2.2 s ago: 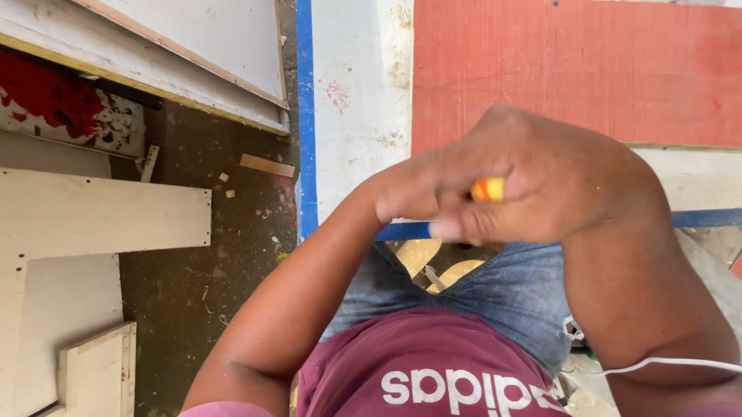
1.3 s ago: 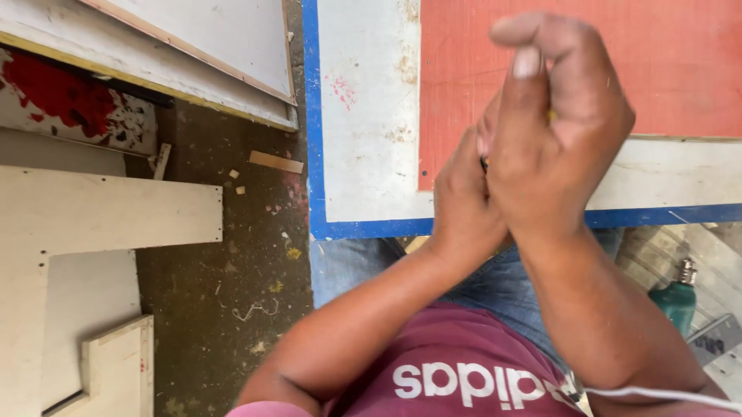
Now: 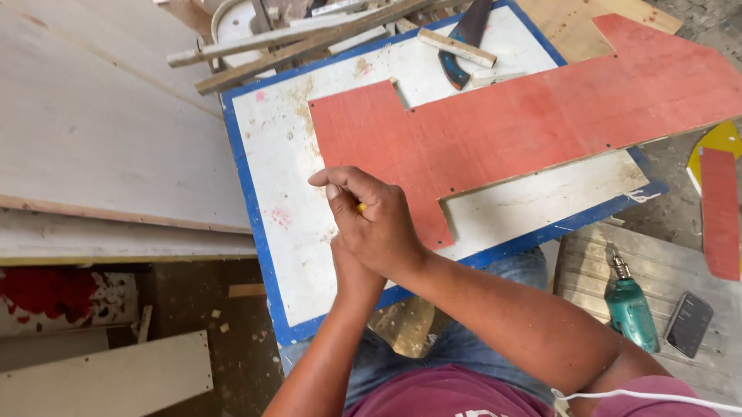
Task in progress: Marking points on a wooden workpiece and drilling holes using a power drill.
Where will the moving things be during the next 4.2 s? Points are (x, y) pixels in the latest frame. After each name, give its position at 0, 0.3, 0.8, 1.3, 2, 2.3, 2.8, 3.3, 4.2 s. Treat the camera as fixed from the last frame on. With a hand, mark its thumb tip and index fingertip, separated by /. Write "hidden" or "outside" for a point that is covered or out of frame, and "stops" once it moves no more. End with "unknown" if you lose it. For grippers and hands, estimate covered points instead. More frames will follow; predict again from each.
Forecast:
yellow-orange handled screwdriver: (362, 208) (379, 231) (358, 208) (360, 196) (358, 219) (361, 198) (365, 187) (366, 211) (374, 198)
left hand: (445, 192)/(436, 184) (415, 209)/(404, 207) (400, 222)/(396, 216) (401, 217)/(393, 221) (393, 230)/(390, 212) (389, 229)/(392, 218) (391, 223)/(384, 231) stops
right hand: (331, 188)/(309, 179) (348, 267)/(356, 259) (331, 236)/(315, 226) (333, 195)/(308, 188) (341, 239)/(306, 232) (327, 215)/(302, 206) (326, 189)/(313, 191) (347, 241)/(311, 223) (343, 209)/(325, 210)

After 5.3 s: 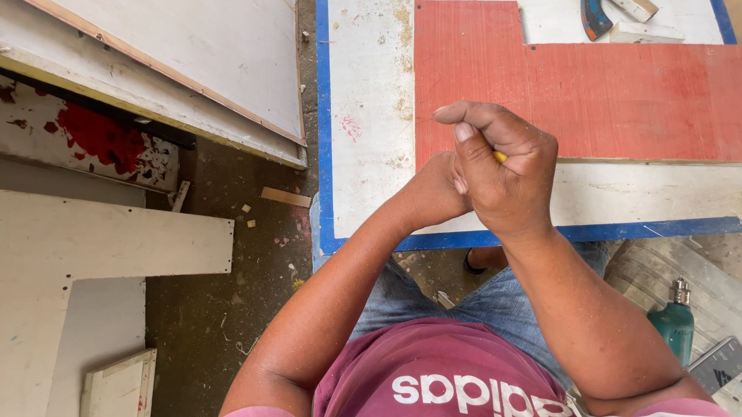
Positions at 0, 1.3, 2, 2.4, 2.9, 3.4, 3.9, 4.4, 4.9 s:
yellow-orange handled screwdriver: (500, 156) (506, 157) (494, 182) (510, 195) (710, 296) outside (668, 342) (642, 332) (653, 331)
left hand: (476, 194)/(469, 192) (478, 200)/(470, 197) (418, 203)/(433, 188) (413, 207)/(423, 211) (436, 214)/(437, 208) (436, 219)/(431, 219) (433, 223)/(430, 221) (430, 214)/(429, 199) (473, 237)/(460, 194)
right hand: (458, 130)/(440, 121) (475, 116)/(460, 104) (449, 163)/(466, 116) (521, 149)/(534, 151) unknown

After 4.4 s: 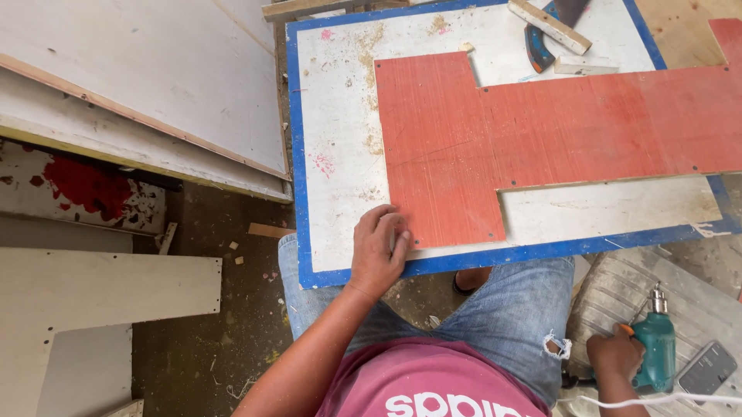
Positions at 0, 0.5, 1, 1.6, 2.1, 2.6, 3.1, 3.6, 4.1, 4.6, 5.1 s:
yellow-orange handled screwdriver: (626, 329) (631, 328) (641, 326) stops
red-faced plywood cutout with wooden edge strips: (597, 127) (597, 127) (597, 127) (597, 127) (596, 124) (598, 129) (606, 131) (564, 7) (450, 45) (412, 105) (417, 99)
left hand: (406, 236)/(403, 222) (448, 254)/(432, 215) (453, 257)/(449, 204) (451, 251)/(452, 198) (451, 254)/(453, 199) (448, 252)/(451, 200) (435, 253)/(445, 202) (382, 204)/(378, 151) (344, 235)/(340, 203) (352, 226)/(333, 227) (346, 227)/(328, 223)
right hand: (600, 338)/(616, 327) (603, 275)/(618, 263) (454, 217)/(466, 190) (567, 185)/(564, 183) (569, 172)/(566, 179) (569, 172)/(564, 170) (570, 169)/(564, 165) (677, 84)/outside (590, 110)/(593, 103) (512, 194)/(522, 195) (527, 191)/(542, 185)

